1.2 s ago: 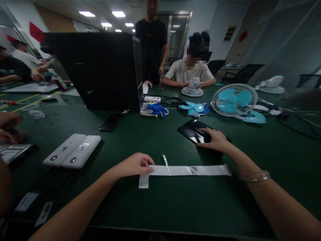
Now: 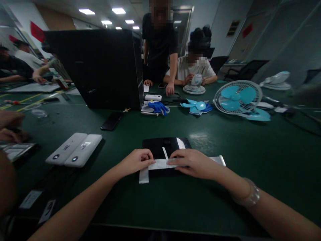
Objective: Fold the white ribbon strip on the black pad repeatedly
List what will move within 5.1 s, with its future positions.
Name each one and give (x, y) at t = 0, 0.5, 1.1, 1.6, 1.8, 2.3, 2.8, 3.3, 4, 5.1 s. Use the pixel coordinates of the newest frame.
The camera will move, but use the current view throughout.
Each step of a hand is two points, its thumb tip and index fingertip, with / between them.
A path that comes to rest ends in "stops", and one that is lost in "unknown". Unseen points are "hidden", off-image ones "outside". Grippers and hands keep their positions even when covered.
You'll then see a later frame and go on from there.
white ribbon cable strip: (176, 163) (176, 164) (179, 164) (178, 164) (178, 164) (186, 154) (230, 145) (267, 138) (235, 128) (180, 161)
glossy black pad: (167, 153) (167, 153) (167, 153) (167, 153) (167, 154) (178, 145) (231, 143) (279, 142) (287, 145) (279, 142)
left hand: (155, 162)/(153, 162) (156, 163)/(152, 162) (151, 151)/(146, 155) (151, 152)/(147, 156) (150, 152)/(146, 156) (150, 151)/(146, 156) (150, 153)/(146, 157) (150, 153)/(146, 157) (147, 146)/(149, 150) (153, 157)/(156, 158)
right hand: (179, 169)/(167, 164) (177, 171)/(167, 165) (178, 174)/(168, 151) (179, 177)/(168, 151) (179, 177)/(168, 151) (184, 163)/(179, 141) unknown

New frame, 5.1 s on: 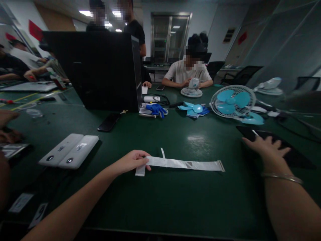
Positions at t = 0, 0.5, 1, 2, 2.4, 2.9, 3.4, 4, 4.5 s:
white ribbon cable strip: (177, 163) (178, 164) (177, 166) (174, 180) (174, 174) (172, 162) stops
glossy black pad: (272, 145) (270, 143) (262, 145) (163, 155) stops
left hand: (150, 159)/(153, 160) (151, 160)/(153, 160) (151, 162)/(151, 164) (150, 181)/(150, 182) (151, 175)/(150, 177) (151, 162)/(152, 164) (150, 162)/(150, 161) (150, 161)/(149, 161) (145, 151)/(142, 158)
right hand: (243, 136)/(256, 136) (252, 135)/(264, 140) (240, 135)/(258, 138) (172, 173)/(165, 150) (177, 165)/(168, 146) (177, 167)/(166, 157) (177, 164)/(165, 160) (173, 169)/(163, 164) (173, 172)/(162, 158)

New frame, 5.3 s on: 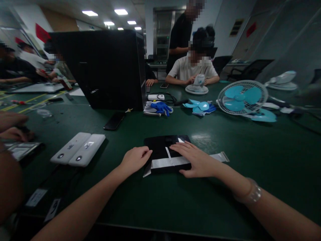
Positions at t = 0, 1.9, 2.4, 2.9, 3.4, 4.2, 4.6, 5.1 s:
white ribbon cable strip: (181, 161) hidden hidden (254, 134) (188, 166) (189, 177) (191, 184) (190, 189)
glossy black pad: (169, 152) hidden hidden (292, 145) (292, 145) (285, 144) (255, 137) (190, 138)
left hand: (152, 152)/(148, 158) (151, 152)/(147, 159) (151, 152)/(148, 159) (151, 152)/(148, 159) (160, 166)/(161, 167) (160, 171)/(156, 175) (160, 178)/(156, 180) (157, 184)/(156, 184)

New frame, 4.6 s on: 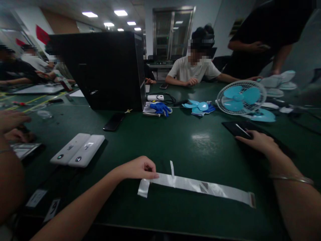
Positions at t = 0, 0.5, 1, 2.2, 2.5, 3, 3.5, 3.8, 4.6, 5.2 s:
white ribbon cable strip: (189, 184) (188, 189) (188, 190) (177, 163) (178, 161) (179, 162) (180, 163) (182, 162) (211, 136) (266, 139)
glossy black pad: (253, 137) (189, 138) (170, 153) (170, 153) (170, 153) (170, 153) (170, 153) (170, 154) (208, 130) (279, 142)
left hand: (158, 178)/(154, 180) (155, 184)/(155, 184) (155, 184)/(155, 184) (156, 161)/(159, 160) (155, 160)/(158, 156) (154, 163)/(155, 161) (155, 159)/(153, 161) (152, 150)/(148, 157) stops
right hand: (236, 135)/(247, 132) (189, 153)/(186, 139) (180, 175)/(168, 156) (182, 167)/(169, 161) (182, 164)/(172, 161) (180, 166)/(171, 164) (181, 168)/(169, 159) (182, 169)/(171, 146) (208, 140)/(212, 125) (258, 137)/(286, 140)

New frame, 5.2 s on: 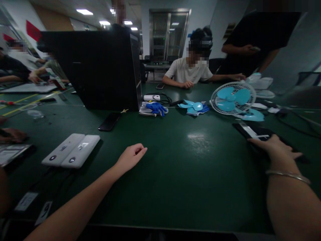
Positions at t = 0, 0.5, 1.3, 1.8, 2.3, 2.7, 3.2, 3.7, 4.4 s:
white ribbon cable strip: (256, 137) (264, 139) (244, 132) (180, 162) (179, 168) (181, 172) (181, 172) (180, 174) (177, 174)
glossy black pad: (267, 140) (278, 142) (278, 144) (278, 144) (278, 144) (278, 144) (273, 142) (207, 130) (167, 151)
left hand: (147, 149)/(144, 155) (146, 149)/(143, 155) (146, 148)/(146, 154) (151, 154)/(154, 159) (153, 168)/(152, 169) (153, 170)/(153, 171) (153, 170)/(153, 172) (151, 175)/(150, 176) (150, 177)/(150, 177)
right hand: (248, 135)/(273, 138) (255, 139)/(273, 142) (237, 132)/(238, 126) (186, 170)/(174, 161) (208, 133)/(206, 127) (258, 136)/(271, 142) (250, 135)/(273, 140) (202, 138)/(209, 129) (178, 169)/(171, 154)

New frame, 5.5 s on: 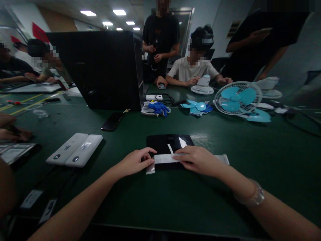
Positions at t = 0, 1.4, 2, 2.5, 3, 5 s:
left hand: (154, 161)/(157, 154) (155, 164)/(156, 159) (156, 164)/(156, 159) (156, 163)/(156, 157) (150, 150)/(144, 156) (150, 152)/(145, 161)
right hand: (183, 163)/(172, 158) (181, 163)/(171, 160) (178, 165)/(168, 162) (180, 172)/(169, 154) (179, 169)/(170, 149) unknown

